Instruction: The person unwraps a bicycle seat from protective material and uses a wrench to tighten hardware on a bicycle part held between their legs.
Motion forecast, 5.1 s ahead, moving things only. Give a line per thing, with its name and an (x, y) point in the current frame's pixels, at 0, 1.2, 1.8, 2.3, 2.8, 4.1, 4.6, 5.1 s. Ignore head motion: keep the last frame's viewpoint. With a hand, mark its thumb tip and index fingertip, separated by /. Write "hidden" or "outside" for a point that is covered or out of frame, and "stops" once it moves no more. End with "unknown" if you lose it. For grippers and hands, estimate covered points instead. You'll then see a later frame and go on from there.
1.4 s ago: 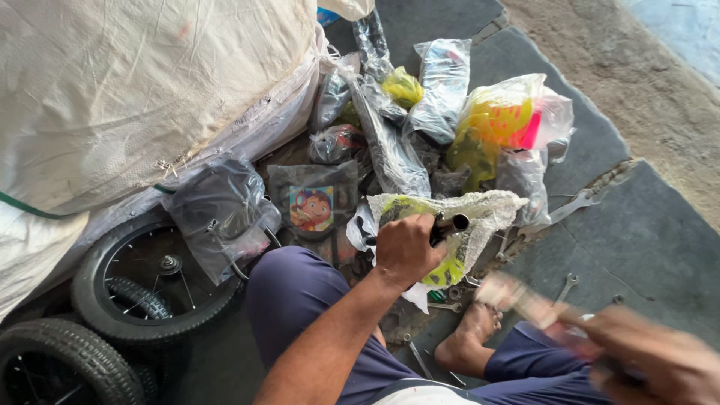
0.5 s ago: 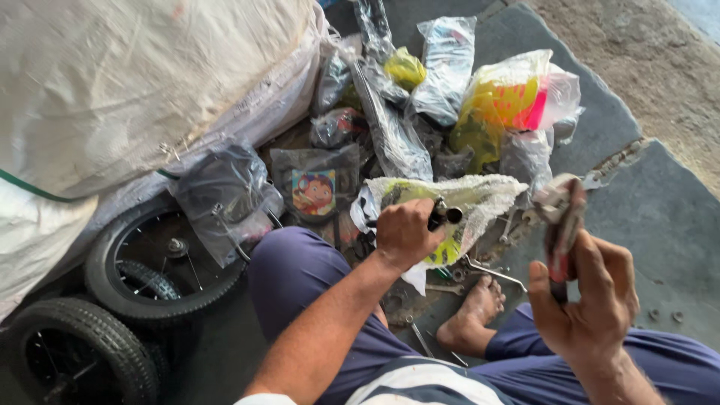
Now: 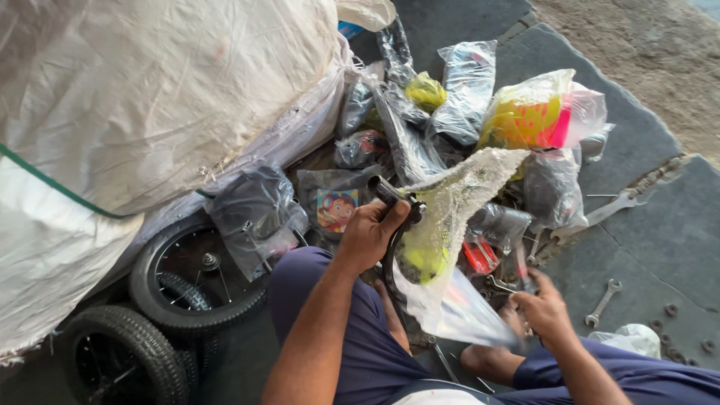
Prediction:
bubble-wrapped yellow bicycle seat with post and backrest: (439, 231) (458, 257) (451, 264) (439, 247) (413, 241) (429, 252) (435, 253) (438, 249)
small silver open-ended wrench: hidden hidden hidden hidden hidden (477, 253) (485, 218) (501, 236)
left hand: (406, 207)/(404, 222) (468, 260)/(452, 238) (455, 262)/(439, 240) (423, 241)/(410, 224) (405, 249)/(390, 220) (437, 273)/(426, 248) (437, 267)/(427, 249) (440, 265)/(428, 250)
right hand: (512, 295)/(526, 269) (468, 255)/(471, 259) (457, 252)/(465, 253) (478, 248)/(481, 233) (453, 320)/(456, 321) (465, 252)/(472, 238) (482, 220)/(472, 216) (505, 240)/(493, 232)

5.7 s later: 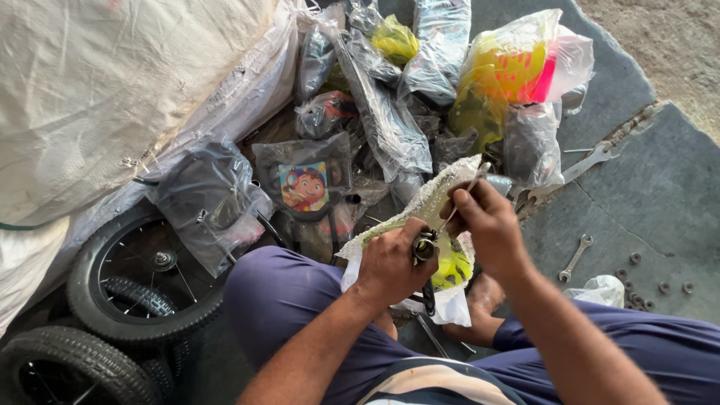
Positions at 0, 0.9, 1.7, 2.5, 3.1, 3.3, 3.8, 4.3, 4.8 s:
small silver open-ended wrench: (464, 197) (455, 265) (478, 191) (454, 215) (480, 196) (453, 259) (458, 246) (454, 229) (455, 215)
right hand: (464, 195)/(454, 197) (440, 257)/(446, 248) (482, 188)/(469, 194) (456, 201)/(449, 208) (476, 191)/(465, 199) (444, 241)/(444, 235) (444, 232)/(443, 238) (455, 207)/(448, 217) (467, 199)/(457, 213)

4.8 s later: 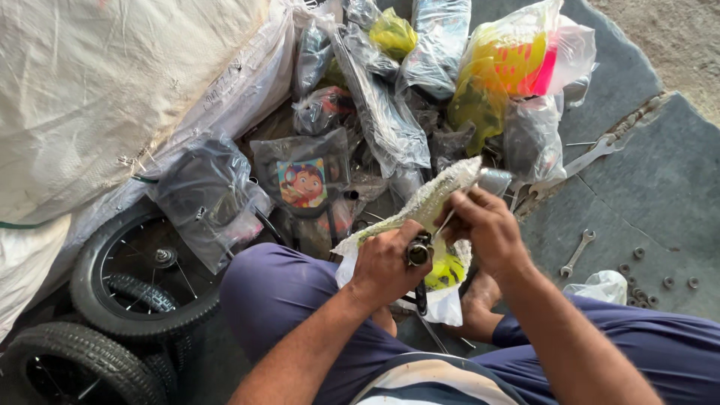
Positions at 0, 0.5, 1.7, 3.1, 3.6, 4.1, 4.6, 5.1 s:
bubble-wrapped yellow bicycle seat with post and backrest: (425, 231) (427, 229) (425, 229) (426, 229) (431, 238) (194, 230) (263, 194) (273, 195)
small silver open-ended wrench: (453, 210) (477, 192) (453, 223) (456, 203) (530, 196) (474, 182) (412, 160) (332, 132)
left hand: (429, 253)/(419, 235) (432, 246)/(421, 232) (433, 248)/(425, 234) (431, 249)/(421, 233) (425, 252)/(419, 229) (166, 228)/(195, 172) (196, 221)/(240, 186) (263, 261)/(238, 214)
right hand: (465, 194)/(456, 209) (476, 186)/(463, 194) (450, 204)/(446, 211) (460, 192)/(450, 205) (526, 195)/(514, 195) (479, 181)/(446, 188) (422, 167)/(395, 158) (321, 148)/(326, 164)

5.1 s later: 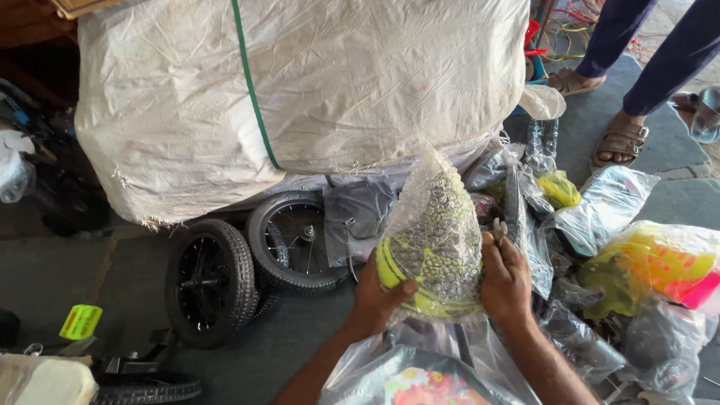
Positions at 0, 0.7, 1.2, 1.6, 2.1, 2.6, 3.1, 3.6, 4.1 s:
small silver open-ended wrench: (498, 232) (502, 248) (490, 230) (491, 237) (492, 236) (499, 240) (499, 244) (504, 245) (500, 237)
left hand: (408, 283)/(398, 246) (396, 276)/(397, 257) (362, 272)/(377, 248) (396, 271)/(386, 243) (469, 255)/(432, 188) (406, 232)/(395, 207) (414, 274)/(400, 252) (414, 268)/(403, 247) (425, 277)/(404, 245)
right hand: (486, 237)/(477, 251) (491, 256)/(480, 262) (480, 239)/(463, 237) (483, 245)/(469, 245) (482, 243)/(466, 241) (487, 243)/(476, 253) (486, 245)/(476, 258) (489, 244)/(478, 257) (488, 235)/(472, 246)

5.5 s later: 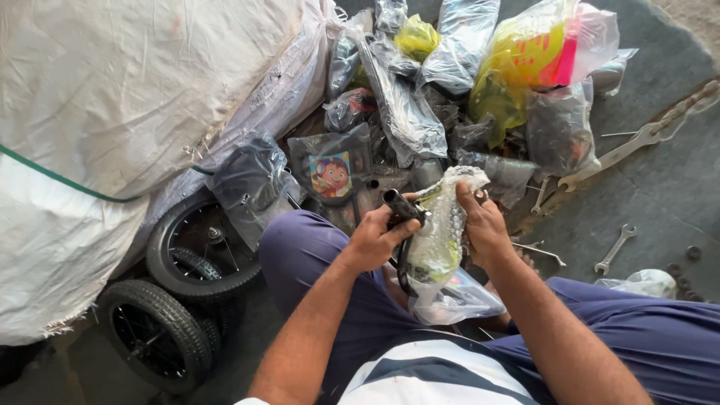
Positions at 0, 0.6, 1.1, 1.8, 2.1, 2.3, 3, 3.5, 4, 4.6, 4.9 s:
bubble-wrapped yellow bicycle seat with post and backrest: (436, 236) (428, 234) (438, 236) (437, 234) (441, 237) (441, 239) (444, 250) (433, 240) (440, 248) stops
small silver open-ended wrench: (480, 196) (517, 200) (497, 249) (473, 259) (503, 221) (504, 227) (517, 201) (475, 254) (488, 220) (477, 231) (490, 239)
left hand: (417, 223)/(417, 198) (411, 224)/(405, 202) (448, 256)/(445, 230) (451, 258)/(445, 232) (450, 258)/(442, 233) (452, 259)/(443, 232) (448, 275)/(447, 245) (450, 262)/(438, 236) (446, 268)/(442, 236) (445, 269)/(440, 244) (446, 269)/(438, 246)
right hand: (463, 184)/(447, 191) (506, 183)/(493, 195) (473, 245)/(478, 231) (457, 261)/(464, 244) (513, 209)/(498, 208) (496, 224)/(491, 219) (517, 190)/(504, 197) (458, 247)/(459, 241) (496, 197)/(486, 205) (478, 221)/(470, 227) (472, 241)/(469, 239)

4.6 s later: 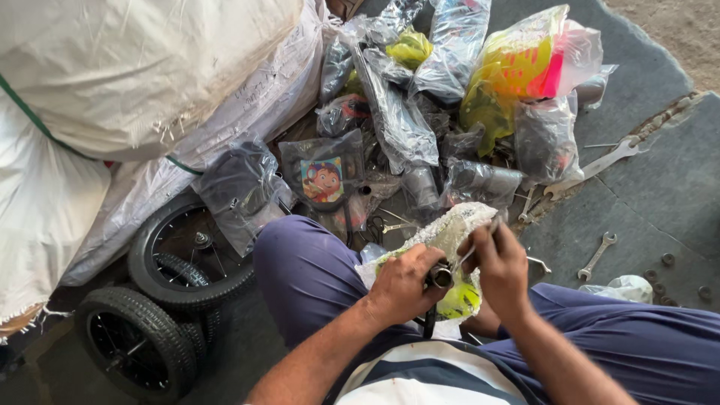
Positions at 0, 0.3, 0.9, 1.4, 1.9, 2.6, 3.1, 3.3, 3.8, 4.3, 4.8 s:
bubble-wrapped yellow bicycle seat with post and backrest: (444, 261) (440, 257) (439, 259) (439, 261) (440, 260) (434, 267) (436, 263) (437, 263) (431, 259) stops
small silver open-ended wrench: (477, 244) (492, 253) (477, 264) (483, 268) (477, 242) (469, 266) (468, 263) (473, 241) (471, 241) (466, 267) (464, 258)
left hand: (448, 282)/(442, 258) (449, 283)/(440, 260) (451, 283)/(441, 261) (450, 284)/(441, 262) (447, 284)/(440, 260) (447, 289)/(439, 263) (446, 288)/(440, 264) (443, 285)/(440, 260) (437, 283)/(435, 259) stops
right hand: (478, 234)/(470, 240) (475, 255)/(471, 252) (467, 260)/(466, 256) (474, 260)/(470, 258) (487, 223)/(477, 229) (459, 264)/(459, 260) (459, 259)/(460, 259) (484, 223)/(472, 231) (485, 220)/(473, 227) (454, 262)/(457, 258) (453, 257)/(451, 257)

